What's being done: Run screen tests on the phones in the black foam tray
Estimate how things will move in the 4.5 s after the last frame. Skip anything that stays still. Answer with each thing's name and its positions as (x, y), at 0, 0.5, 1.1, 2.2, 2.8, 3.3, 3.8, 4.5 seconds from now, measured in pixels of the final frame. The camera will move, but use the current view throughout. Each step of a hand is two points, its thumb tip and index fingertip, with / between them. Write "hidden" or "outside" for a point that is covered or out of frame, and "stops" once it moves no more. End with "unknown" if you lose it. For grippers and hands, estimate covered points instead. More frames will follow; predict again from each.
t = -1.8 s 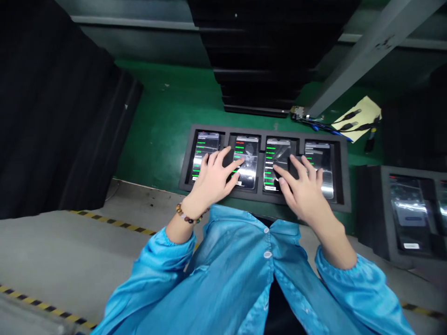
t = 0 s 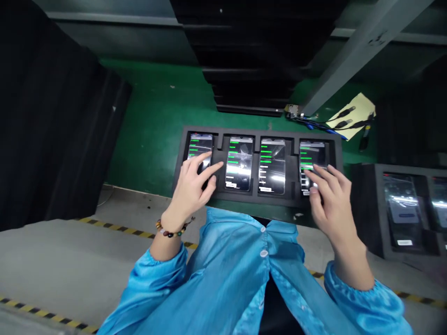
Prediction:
left hand: (211, 178)/(221, 164) (198, 172)/(203, 160) (211, 178)/(220, 165) (189, 170)/(193, 160) (188, 177)/(196, 170) (194, 173)/(197, 161) (200, 168)/(202, 156) (199, 169)/(202, 156)
right hand: (313, 191)/(304, 173) (324, 195)/(313, 176) (324, 197)/(316, 180) (278, 185)/(269, 168) (286, 185)/(279, 168) (286, 186)/(276, 170) (321, 184)/(314, 168) (253, 177)/(242, 164)

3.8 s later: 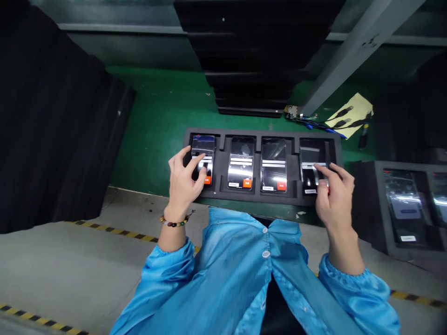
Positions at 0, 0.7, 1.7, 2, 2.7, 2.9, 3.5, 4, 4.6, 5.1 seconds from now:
black smartphone: (241, 164) (241, 164) (241, 164) (241, 164) (241, 164) (241, 164) (241, 164) (241, 164) (252, 160) (255, 159)
right hand: (323, 181)/(316, 166) (256, 176)/(244, 163) (327, 179)/(326, 168) (327, 179)/(326, 168) (304, 190)/(315, 171) (286, 189)/(305, 168) (296, 190)/(320, 168) (272, 185)/(281, 166) (260, 194)/(275, 166) (250, 199)/(265, 168)

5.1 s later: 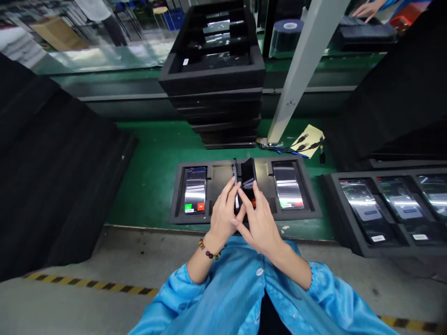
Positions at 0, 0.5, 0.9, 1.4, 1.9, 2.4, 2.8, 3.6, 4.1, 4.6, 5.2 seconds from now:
black smartphone: (235, 183) (234, 184) (224, 188) stops
left hand: (243, 202)/(240, 183) (243, 200)/(236, 183) (218, 198)/(212, 185) (182, 204)/(175, 194) (185, 194)/(179, 184) (190, 196)/(190, 187) (211, 199)/(218, 187) (208, 189)/(214, 177) (187, 191)/(188, 179) (185, 190)/(181, 178) (194, 191)/(183, 176)
right hand: (234, 219)/(240, 189) (275, 214)/(278, 193) (279, 218)/(273, 205) (225, 219)/(215, 210) (300, 205)/(293, 194) (296, 205)/(289, 194) (271, 199)/(263, 187) (275, 186)/(267, 175) (284, 195)/(276, 185) (239, 202)/(229, 191) (299, 191)/(297, 177)

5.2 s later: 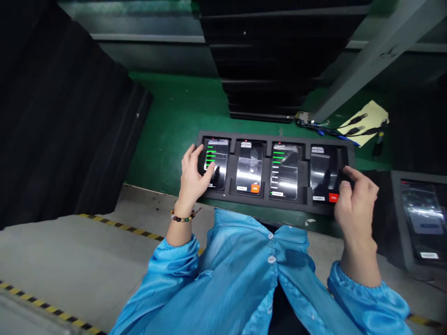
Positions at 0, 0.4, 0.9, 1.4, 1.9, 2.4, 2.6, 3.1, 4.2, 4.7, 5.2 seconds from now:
left hand: (214, 165)/(203, 146) (230, 162)/(216, 139) (229, 161)/(216, 139) (228, 157)/(212, 133) (225, 153)/(213, 129) (224, 154)/(212, 129) (224, 154)/(209, 128) (261, 152)/(255, 129) (245, 150)/(239, 129) (201, 163)/(203, 152) (205, 170)/(213, 162)
right hand: (343, 185)/(343, 168) (331, 183)/(331, 167) (307, 183)/(301, 168) (339, 171)/(336, 160) (339, 170)/(335, 162) (339, 171)/(338, 167) (338, 172)/(338, 166) (282, 168)/(285, 158) (301, 174)/(309, 159) (340, 190)/(334, 176) (337, 193)/(329, 180)

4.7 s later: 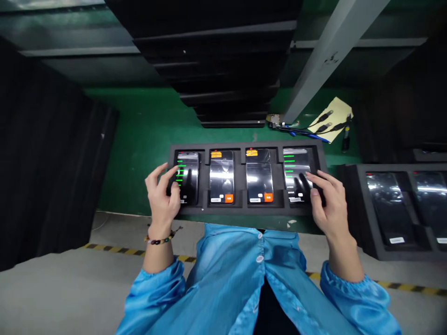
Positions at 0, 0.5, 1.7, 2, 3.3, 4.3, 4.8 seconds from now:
left hand: (174, 182)/(175, 169) (180, 188)/(188, 178) (198, 181)/(202, 164) (188, 182)/(191, 167) (177, 188)/(168, 171) (177, 178)/(171, 168) (178, 175)/(171, 166)
right hand: (312, 191)/(306, 177) (310, 194)/(302, 181) (308, 194)/(300, 178) (307, 196)/(296, 183) (240, 207)/(226, 192) unknown

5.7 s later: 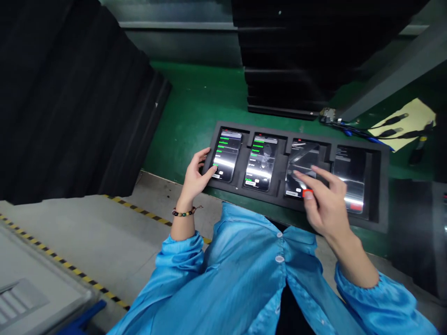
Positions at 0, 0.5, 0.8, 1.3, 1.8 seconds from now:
black foam tray: (280, 167) (282, 167) (304, 198) outside outside
black smartphone: (226, 155) (227, 155) (246, 180) (436, 217) outside
black smartphone: (261, 163) (260, 162) (274, 186) outside outside
black smartphone: (302, 168) (303, 170) (325, 201) outside outside
black smartphone: (349, 180) (355, 180) (381, 215) outside outside
left hand: (217, 167)/(209, 150) (214, 136)/(211, 146) unknown
right hand: (306, 193)/(296, 175) (387, 182)/(377, 188) outside outside outside

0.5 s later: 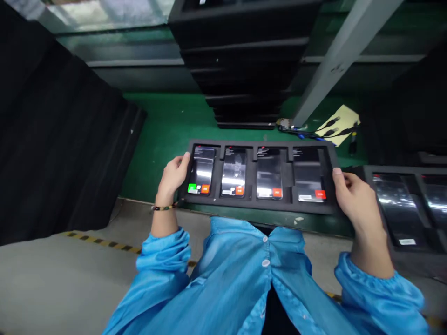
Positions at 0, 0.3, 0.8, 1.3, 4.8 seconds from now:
black foam tray: (251, 174) (266, 196) outside outside outside
black smartphone: (203, 170) (210, 189) (364, 194) (397, 211) (422, 212)
black smartphone: (234, 172) (241, 191) (432, 207) outside outside
black smartphone: (269, 173) (285, 196) outside outside outside
black smartphone: (309, 175) (335, 201) outside outside outside
right hand: (330, 173)/(330, 179) outside/(373, 197) outside outside (293, 178)/(309, 167)

